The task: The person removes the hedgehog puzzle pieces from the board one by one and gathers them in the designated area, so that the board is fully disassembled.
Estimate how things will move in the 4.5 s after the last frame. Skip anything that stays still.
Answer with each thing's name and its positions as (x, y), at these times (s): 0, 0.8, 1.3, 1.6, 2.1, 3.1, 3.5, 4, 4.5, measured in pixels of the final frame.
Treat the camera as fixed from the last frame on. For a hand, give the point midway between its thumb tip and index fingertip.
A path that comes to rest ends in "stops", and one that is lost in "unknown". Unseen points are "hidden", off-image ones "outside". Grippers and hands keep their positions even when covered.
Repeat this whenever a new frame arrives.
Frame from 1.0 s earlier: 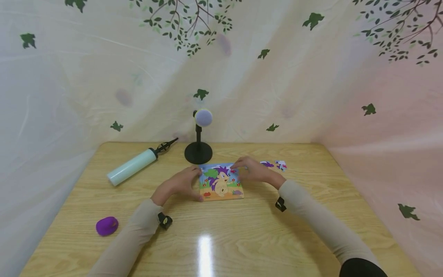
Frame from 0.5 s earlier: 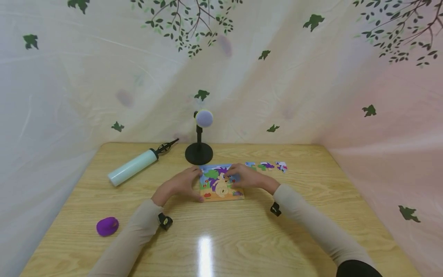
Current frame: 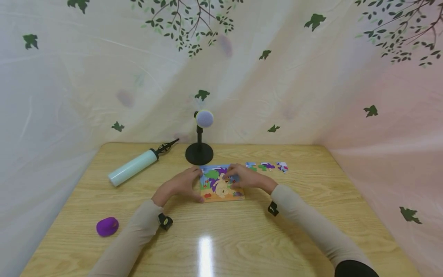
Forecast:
blue and green puzzle piece with hedgehog paw: (235, 182) (233, 180) (233, 180) (232, 180) (232, 180) (242, 175) (255, 172) (273, 170) (283, 171)
right hand: (227, 184) (226, 183) (230, 181) (230, 182) (230, 182) (240, 177) (256, 172) (272, 169) (284, 171)

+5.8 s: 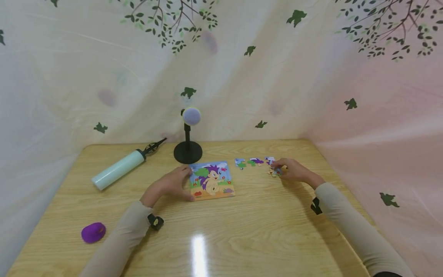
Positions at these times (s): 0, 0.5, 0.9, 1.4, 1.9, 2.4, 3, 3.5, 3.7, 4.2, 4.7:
right hand: (276, 171) (276, 171) (263, 167) (227, 174) (211, 180) (207, 182) (206, 183) (207, 182) (207, 182) (210, 179) (212, 178)

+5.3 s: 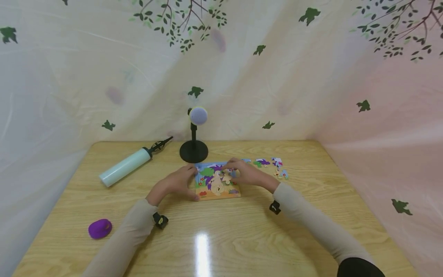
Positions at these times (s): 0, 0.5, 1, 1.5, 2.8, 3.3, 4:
beige puzzle piece with hedgehog face and chest: (226, 177) (252, 175) (266, 177) stops
right hand: (226, 174) (251, 173) (266, 174) (267, 175) (266, 173) (241, 175) (210, 179)

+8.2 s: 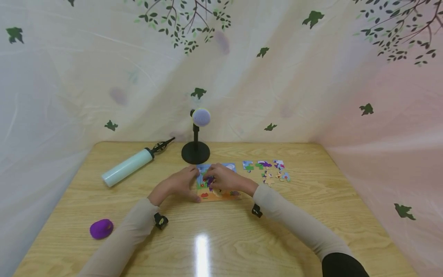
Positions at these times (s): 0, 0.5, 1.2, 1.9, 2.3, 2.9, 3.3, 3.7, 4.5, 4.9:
puzzle piece with grass and purple spines: (206, 182) (210, 181) (231, 176) (248, 177) (251, 178) stops
right hand: (207, 183) (212, 181) (230, 177) (248, 177) (250, 178) stops

